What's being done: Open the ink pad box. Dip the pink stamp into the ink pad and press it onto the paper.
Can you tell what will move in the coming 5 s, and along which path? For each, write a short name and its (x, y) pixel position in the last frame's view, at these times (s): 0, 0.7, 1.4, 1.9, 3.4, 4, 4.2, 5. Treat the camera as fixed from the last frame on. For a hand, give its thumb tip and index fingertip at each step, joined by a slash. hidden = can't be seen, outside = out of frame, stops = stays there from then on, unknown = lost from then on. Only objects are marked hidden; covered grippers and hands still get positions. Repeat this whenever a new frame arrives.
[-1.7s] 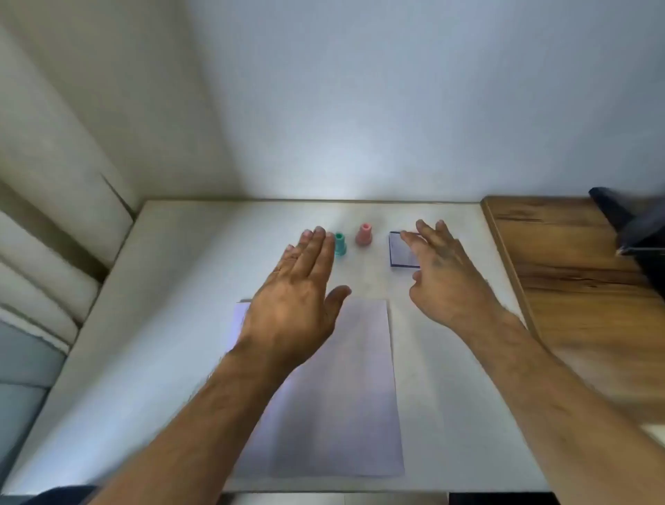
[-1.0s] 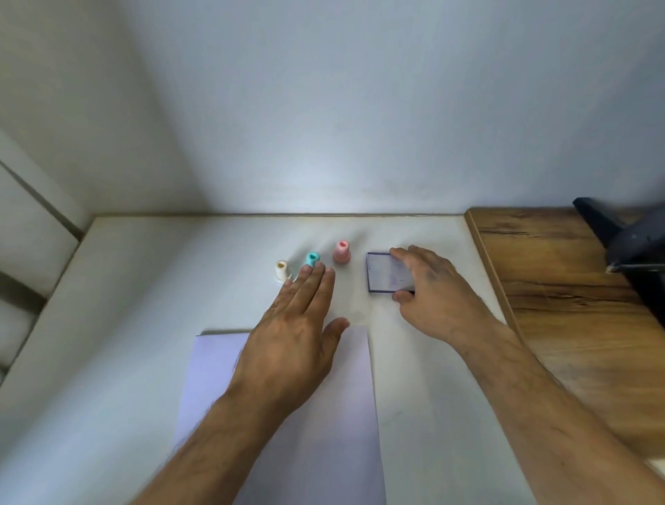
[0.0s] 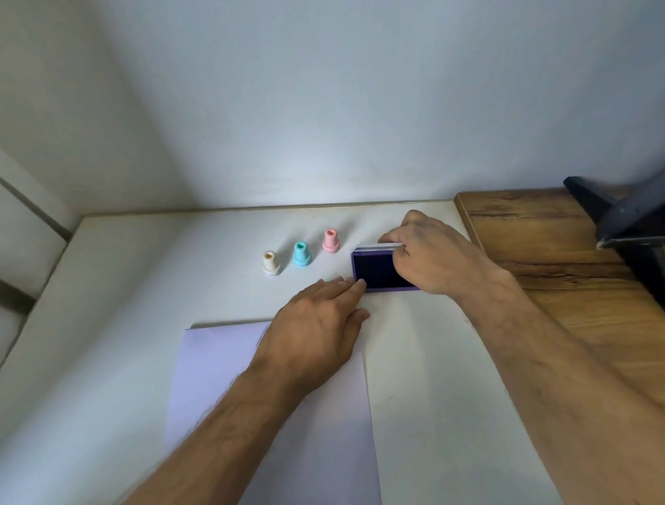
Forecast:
purple ink pad box: (382, 268) (385, 264) (359, 249) stops
pink stamp: (330, 239) (330, 239) (330, 239) (334, 243) (301, 262) (315, 242) (316, 246) (347, 263)
pink stamp cap: hidden hidden hidden hidden (288, 265) (288, 296) (293, 296) hidden
left hand: (362, 311)/(360, 285) (373, 312)/(363, 276) (330, 297)/(319, 256) (332, 304)/(325, 262) (303, 274)/(292, 251) (303, 298)/(301, 280) (303, 296)/(300, 277) (291, 291)/(316, 269)
right hand: (404, 245)/(378, 235) (413, 230)/(406, 198) (341, 233)/(342, 215) (344, 252)/(327, 230) (306, 258)/(299, 259) (322, 238)/(317, 238) (322, 244)/(319, 242) (348, 263)/(350, 248)

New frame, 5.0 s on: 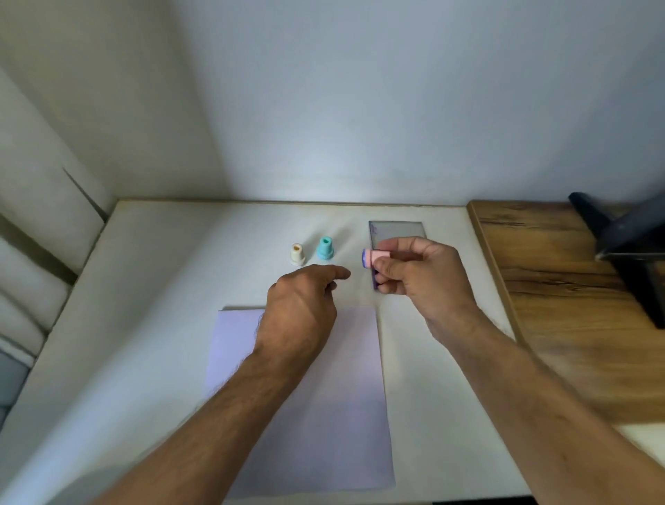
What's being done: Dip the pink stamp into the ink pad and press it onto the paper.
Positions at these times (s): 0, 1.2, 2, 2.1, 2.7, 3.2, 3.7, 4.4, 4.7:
pink stamp: (375, 259) (389, 261) (389, 261) (388, 261) (353, 258) (299, 292) (302, 296) (247, 309) (242, 315)
left hand: (322, 282)/(345, 263) (309, 300)/(344, 262) (311, 301)/(343, 266) (309, 300)/(341, 266) (296, 298)/(292, 274) (258, 321)/(251, 289) (269, 332)/(250, 310) (255, 342)/(243, 306) (253, 340)/(243, 309)
right hand: (375, 260)/(378, 246) (386, 262)/(387, 258) (389, 257)/(389, 259) (387, 256)/(388, 258) (360, 250)/(361, 243) (309, 289)/(298, 281) (312, 296)/(297, 284) (246, 303)/(250, 286) (241, 314)/(240, 300)

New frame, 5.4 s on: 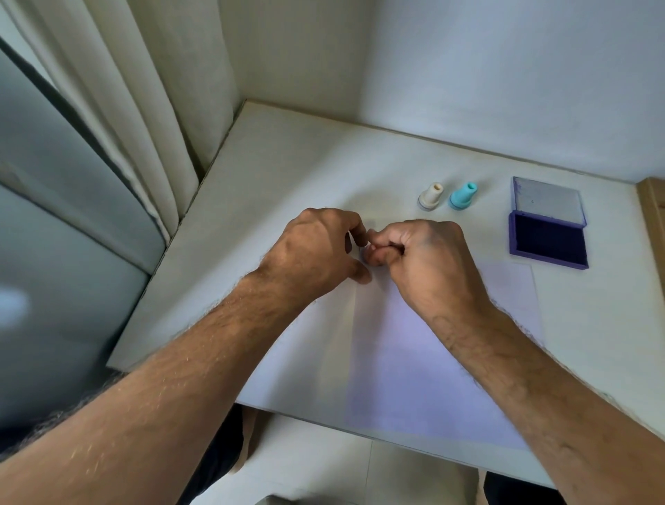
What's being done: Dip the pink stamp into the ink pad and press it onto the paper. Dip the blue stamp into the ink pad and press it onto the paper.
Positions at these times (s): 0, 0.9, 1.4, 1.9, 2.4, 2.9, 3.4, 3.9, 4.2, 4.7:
pink stamp: (371, 251) (369, 250) (370, 250) (377, 247) (467, 240) (493, 215) (504, 211) (511, 202) (519, 197) (499, 207)
pink stamp cap: hidden hidden hidden hidden hidden hidden hidden (466, 228) (468, 192) (481, 183)
left hand: (370, 277)/(367, 245) (369, 277)/(367, 243) (367, 278)/(366, 246) (370, 281)/(366, 244) (411, 244)/(398, 208) (473, 225)/(455, 206) (457, 232)/(450, 237) (489, 227)/(480, 208) (483, 192)/(477, 180) (473, 178)/(476, 177)
right hand: (384, 246)/(365, 246) (372, 249)/(368, 245) (375, 248)/(372, 249) (372, 250)/(371, 237) (477, 239)/(481, 227) (500, 213)/(503, 208) (510, 209)/(512, 205) (516, 206)/(520, 195) (520, 203)/(526, 192) (497, 217)/(510, 203)

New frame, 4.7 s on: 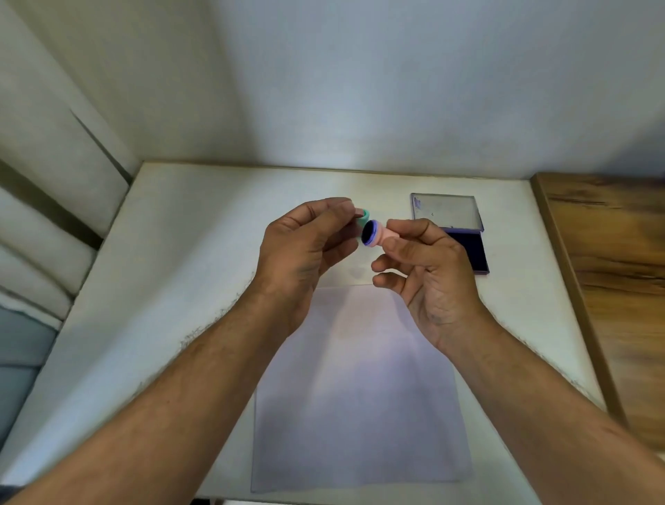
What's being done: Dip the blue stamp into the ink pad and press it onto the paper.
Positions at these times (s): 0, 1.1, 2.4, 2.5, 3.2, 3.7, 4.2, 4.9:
pink stamp: (377, 234) (379, 237) (371, 227) (372, 224) (390, 228) (387, 229) stops
pink stamp cap: (357, 212) (365, 232) (359, 224) (360, 221) hidden hidden hidden hidden
blue stamp: (364, 218) (364, 218) (364, 218) (364, 218) (364, 218) (364, 218) (359, 230) (339, 203)
left hand: (347, 210)/(352, 207) (355, 231)/(366, 223) (357, 235)/(360, 217) (362, 235)/(358, 211) (303, 187)/(313, 180) (304, 189)/(314, 184) (313, 204)/(316, 192) (346, 222)/(335, 180)
right hand: (380, 243)/(385, 229) (374, 243)/(382, 226) (381, 224)/(374, 216) (381, 223)/(375, 213) (384, 223)/(386, 204) (364, 232)/(373, 191) (361, 232)/(367, 216) (350, 206)/(342, 211)

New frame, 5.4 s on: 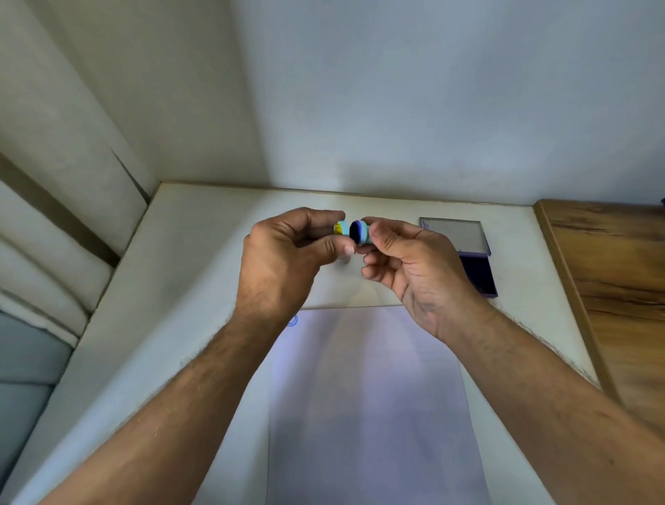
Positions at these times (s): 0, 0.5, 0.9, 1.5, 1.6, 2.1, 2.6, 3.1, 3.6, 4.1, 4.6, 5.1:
blue stamp: (361, 232) (365, 232) (368, 237) (368, 240) (383, 248) (456, 268) (444, 271) (442, 270) (443, 271) (445, 271) (376, 321) (315, 312)
blue stamp cap: (341, 229) (309, 261) (304, 271) stops
left hand: (353, 244)/(344, 217) (324, 268)/(313, 252) (313, 281)/(307, 264) (317, 254)/(319, 241) (332, 247)/(333, 237) (390, 279)/(403, 254) (376, 279)/(394, 257) (364, 269)/(381, 252) (359, 273)/(376, 258) (351, 264)/(365, 246) (291, 337)/(287, 291) (301, 335)/(296, 289)
right hand: (369, 228)/(359, 228) (372, 227)/(361, 228) (372, 243)/(363, 230) (376, 248)/(372, 233) (393, 247)/(387, 242) (453, 254)/(463, 244) (450, 262)/(451, 257) (440, 264)/(447, 254) (446, 262)/(450, 257) (439, 268)/(447, 256) (383, 316)/(386, 303) (313, 306)/(321, 283)

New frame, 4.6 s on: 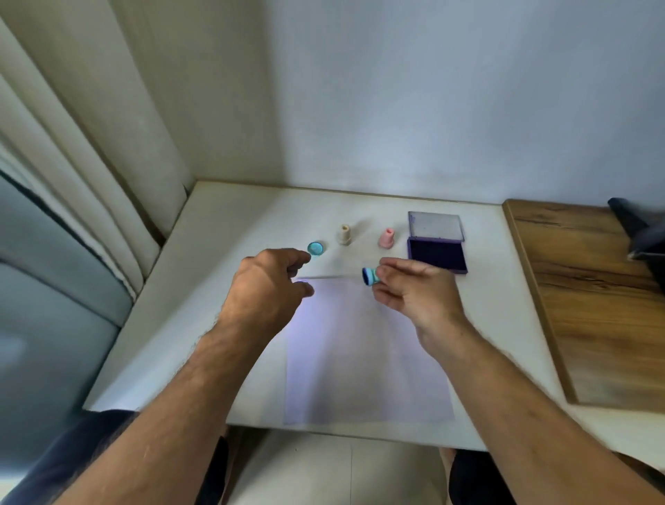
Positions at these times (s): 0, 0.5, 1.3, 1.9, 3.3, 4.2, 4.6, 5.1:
blue stamp: (372, 276) (326, 271) (323, 277) (319, 279) (321, 275) (353, 246) (351, 249) (351, 238)
blue stamp cap: (316, 248) (316, 248) (316, 248) (316, 248) (316, 248) (319, 250) (313, 249) (309, 211)
left hand: (308, 287)/(305, 254) (313, 293)/(310, 259) (311, 297)/(307, 269) (313, 295)/(308, 273) (297, 286)/(306, 270) (315, 254)/(316, 239) (319, 249)/(319, 230) (311, 219)/(315, 207)
right hand: (378, 272)/(380, 264) (324, 266)/(330, 250) (320, 279)/(324, 260) (320, 278)/(321, 261) (318, 277)/(320, 258) (355, 246)/(357, 232) (352, 251)/(355, 237) (354, 245)/(354, 229)

